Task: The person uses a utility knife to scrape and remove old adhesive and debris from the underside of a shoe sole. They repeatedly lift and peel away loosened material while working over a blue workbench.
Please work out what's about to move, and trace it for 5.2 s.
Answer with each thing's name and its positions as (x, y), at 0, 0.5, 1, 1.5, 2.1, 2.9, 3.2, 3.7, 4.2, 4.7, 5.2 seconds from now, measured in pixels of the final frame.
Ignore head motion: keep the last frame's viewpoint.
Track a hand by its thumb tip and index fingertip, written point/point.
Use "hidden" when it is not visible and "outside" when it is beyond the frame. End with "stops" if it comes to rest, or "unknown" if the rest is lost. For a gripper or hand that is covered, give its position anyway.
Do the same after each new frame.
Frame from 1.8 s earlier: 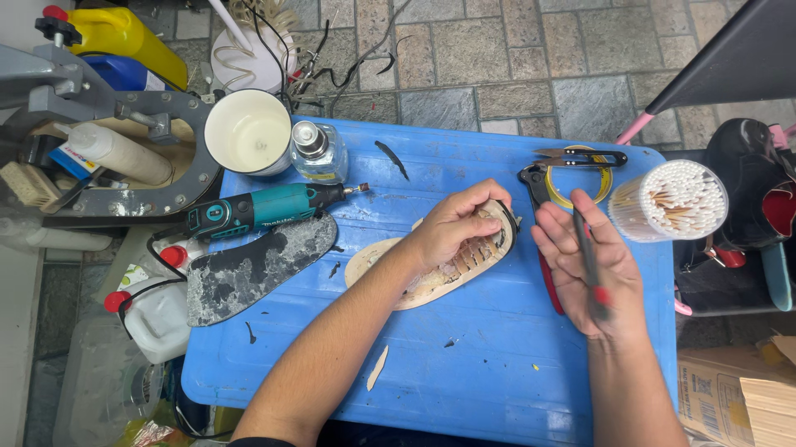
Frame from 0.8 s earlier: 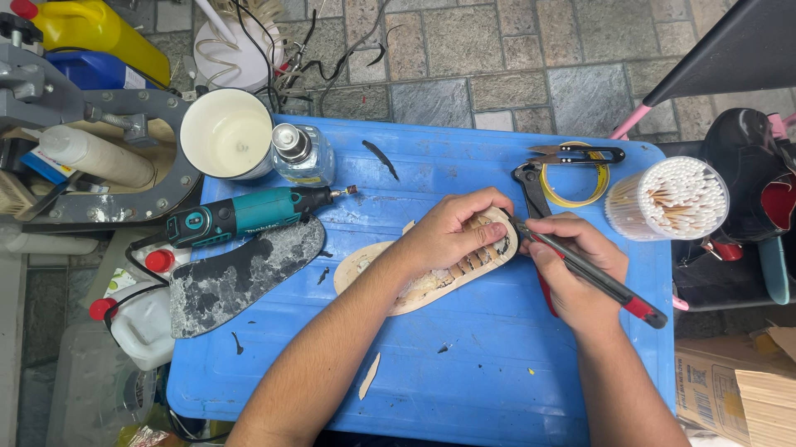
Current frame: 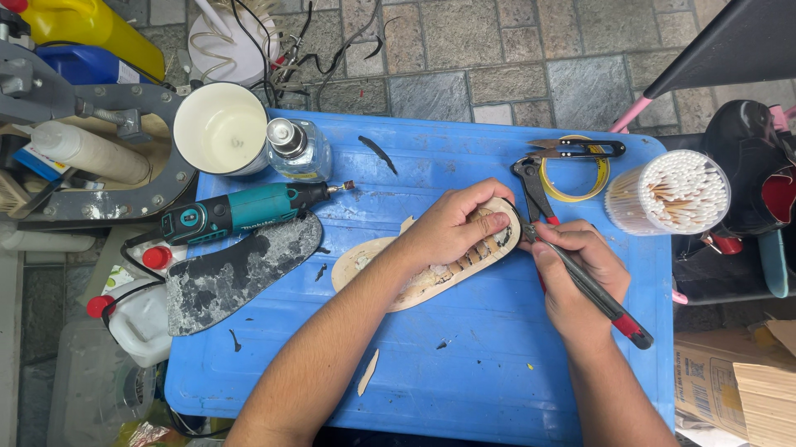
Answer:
grey and red utility knife: (586, 284) (582, 288) (576, 293) (573, 296) (568, 297) (565, 298) (566, 299) (562, 301) (561, 303) (579, 309) (590, 268)
left hand: (509, 218)/(512, 208) (509, 218)/(511, 205) (507, 215)/(510, 203) (504, 211)/(508, 198) (505, 205)/(508, 194) (506, 200)/(508, 192) (507, 200)/(507, 189) (504, 194)/(504, 185) (502, 194)/(504, 184) (501, 202)/(503, 193) (508, 237)/(509, 223)
right hand: (539, 245)/(539, 234) (541, 246)/(540, 241) (541, 249)/(543, 245) (539, 250)/(542, 250) (536, 250)/(541, 252) (536, 250)/(544, 253) (537, 250)/(544, 253) (532, 255)/(542, 258) (529, 255)/(538, 260) (531, 264)/(538, 262) (543, 239)/(543, 228)

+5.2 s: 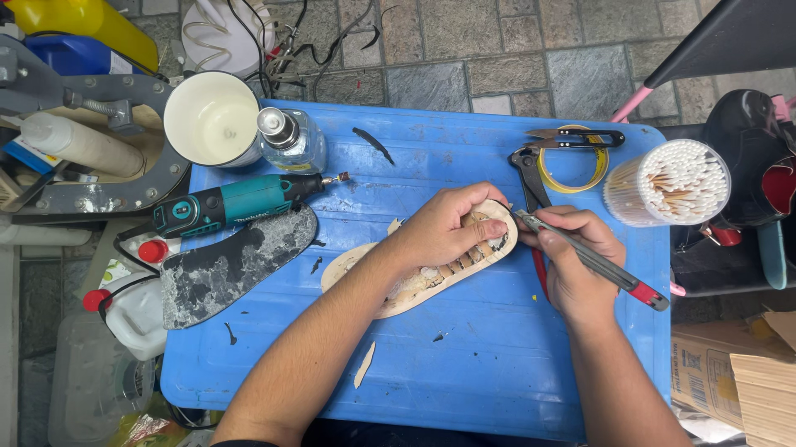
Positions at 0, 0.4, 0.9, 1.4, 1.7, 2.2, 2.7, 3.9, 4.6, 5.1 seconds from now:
beige shoe sole: (420, 263) (421, 264) (424, 260) (426, 263) (427, 260) (431, 259) (433, 257) (434, 267) (442, 234) (453, 216)
grey and red utility knife: (590, 260) (589, 259) (590, 263) (611, 249) (596, 267) (590, 275) (584, 284) (607, 255) (630, 259) (629, 268)
left hand: (507, 229)/(508, 214) (510, 229)/(508, 215) (506, 214)/(508, 206) (515, 222)/(514, 210) (510, 210)/(511, 200) (514, 202)/(514, 194) (509, 200)/(510, 192) (517, 228)/(516, 212) (535, 236)/(545, 215) (567, 223)/(521, 202)
right hand: (542, 231)/(543, 219) (539, 234)/(538, 224) (545, 230)/(545, 225) (561, 227)/(560, 226) (555, 232)/(556, 232) (552, 234)/(555, 235) (549, 243)/(555, 242) (565, 229)/(567, 225) (583, 231)/(584, 225) (599, 229)/(599, 222)

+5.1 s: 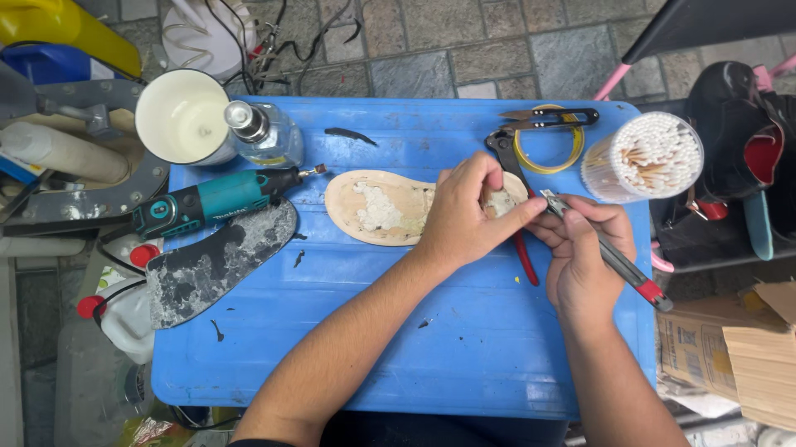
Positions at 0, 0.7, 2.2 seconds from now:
left hand: (540, 208)/(494, 190) (532, 205)/(503, 198) (536, 205)/(500, 208)
right hand: (574, 213)/(575, 206) (559, 223)/(562, 216) (573, 214)/(574, 208)

